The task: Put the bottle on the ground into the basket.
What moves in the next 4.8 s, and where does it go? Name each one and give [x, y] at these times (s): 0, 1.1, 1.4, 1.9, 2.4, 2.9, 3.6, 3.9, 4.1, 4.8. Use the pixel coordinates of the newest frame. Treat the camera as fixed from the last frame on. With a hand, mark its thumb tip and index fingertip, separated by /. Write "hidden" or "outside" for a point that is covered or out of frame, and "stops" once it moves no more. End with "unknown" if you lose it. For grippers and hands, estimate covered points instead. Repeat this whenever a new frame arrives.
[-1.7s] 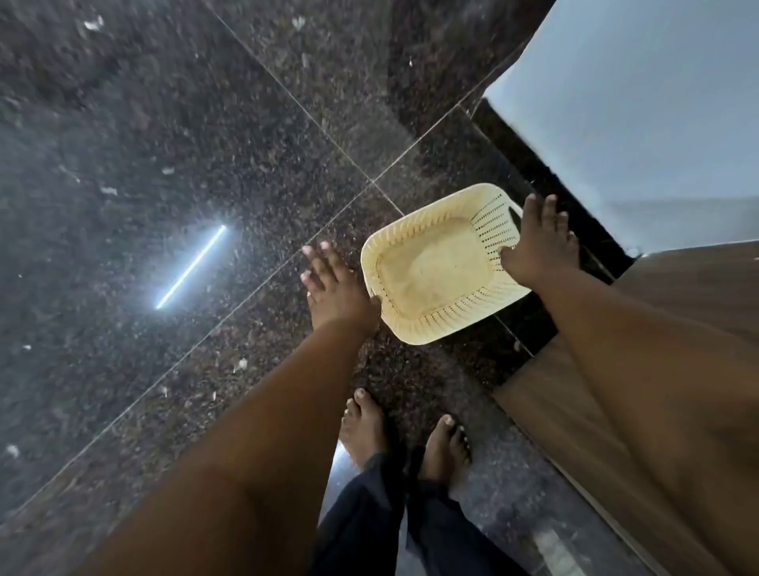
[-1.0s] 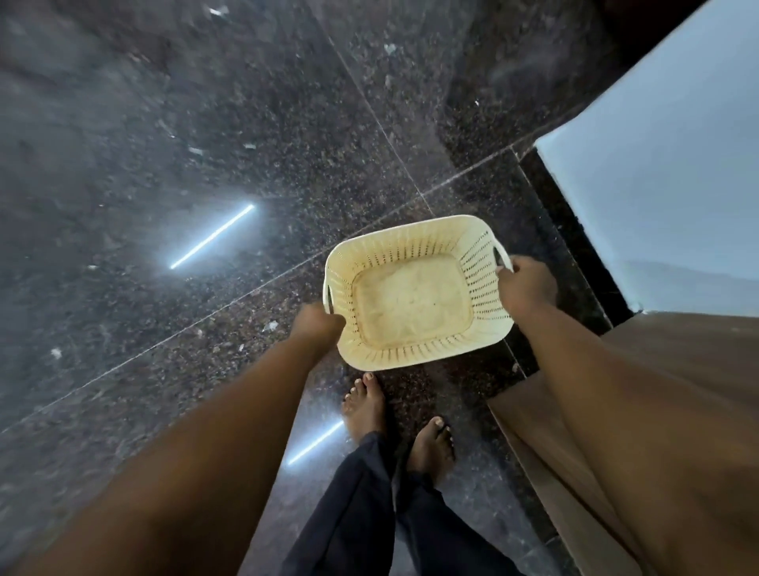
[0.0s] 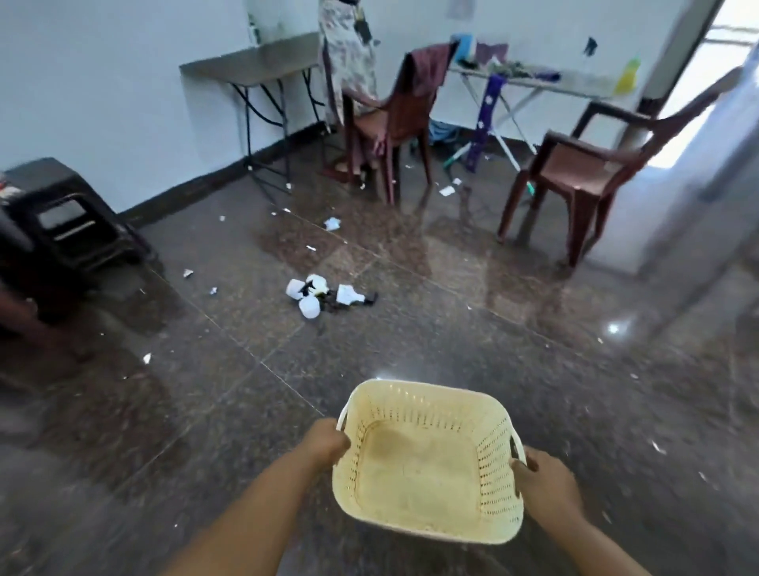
cream plastic basket: [427, 463] [348, 252] [339, 267] [339, 303] stops
white spray bottle with black trigger: [310, 305] [310, 305] [310, 305] [310, 305] [310, 305] [312, 305] [301, 286] [309, 271] [329, 285] [327, 304]
white spray bottle with blue dots: [349, 295] [349, 295] [349, 295] [349, 295] [349, 295] [349, 295] [361, 280] [364, 260] [350, 269] [344, 298]
left hand: [343, 449]/[353, 444] [307, 252]/[313, 245] [303, 268]/[309, 266] [310, 308]/[312, 306] [315, 306]/[312, 312] [313, 288]/[308, 287] [302, 272]/[299, 274] [307, 253]/[304, 257] [324, 268]/[321, 270] [329, 293]/[329, 294]
right hand: [515, 464]/[504, 470] [390, 250]/[388, 252] [377, 260]/[379, 262] [369, 295]/[376, 297] [368, 288]/[376, 294] [365, 295]/[363, 296] [373, 281]/[368, 280] [362, 249]/[364, 251] [351, 259]/[353, 259] [343, 288]/[344, 290]

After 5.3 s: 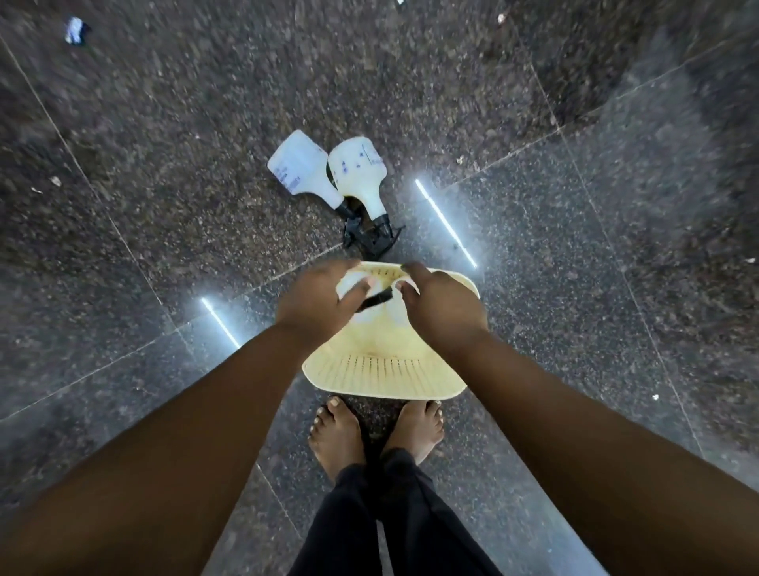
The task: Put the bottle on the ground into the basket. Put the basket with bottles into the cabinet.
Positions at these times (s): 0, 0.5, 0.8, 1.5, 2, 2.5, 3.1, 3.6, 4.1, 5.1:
cream plastic basket: [385, 334] [385, 334] [385, 334] [385, 334] [385, 334] [385, 334] [385, 334] [390, 330] [397, 355] outside
white spray bottle with black trigger: [365, 293] [365, 293] [365, 293] [365, 293] [365, 293] [365, 293] [365, 293] [365, 293] [369, 320] outside
white spray bottle with blue dots: [404, 292] [404, 292] [404, 292] [404, 292] [404, 292] [404, 292] [404, 292] [404, 292] [428, 321] outside
white spray bottle with blue label: [304, 167] [302, 167] [303, 163] [325, 261] [355, 395] [360, 356] [372, 342] [364, 351] [368, 381] outside
off-white spray bottle with blue dots: [359, 172] [360, 173] [375, 174] [542, 294] [438, 422] [415, 357] [421, 348] [424, 353] [437, 382] outside
left hand: [365, 279]/[355, 259] [328, 230]/[346, 203] [334, 228]/[355, 203] unknown
right hand: [406, 281]/[406, 265] [390, 244]/[367, 234] [399, 248]/[383, 242] [569, 305]/[560, 266] [463, 472]/[448, 420] [421, 392]/[404, 370] [407, 374]/[413, 352] [475, 342]/[492, 322] [492, 380]/[485, 373] outside

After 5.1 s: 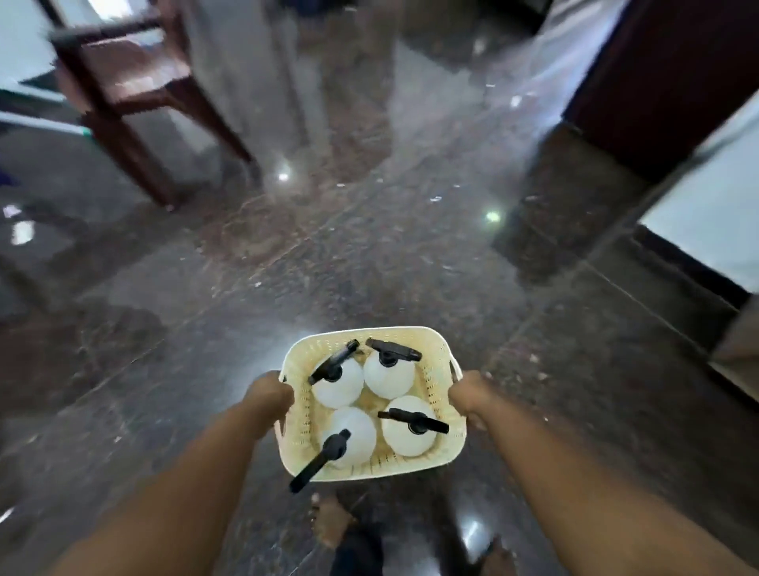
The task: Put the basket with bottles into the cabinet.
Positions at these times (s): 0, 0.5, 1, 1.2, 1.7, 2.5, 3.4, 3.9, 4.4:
cream plastic basket: [371, 404] outside outside outside outside outside outside outside outside
white spray bottle with black trigger: [337, 380] outside outside outside outside outside outside outside outside
white spray bottle with blue dots: [389, 371] outside outside outside outside outside outside outside outside
white spray bottle with blue label: [347, 437] outside outside outside outside outside outside outside outside
off-white spray bottle with blue dots: [409, 425] outside outside outside outside outside outside outside outside
left hand: [286, 402]/[290, 400] [736, 467]/[736, 464] outside outside outside outside outside outside outside
right hand: [453, 395]/[450, 394] outside outside outside outside outside outside outside outside

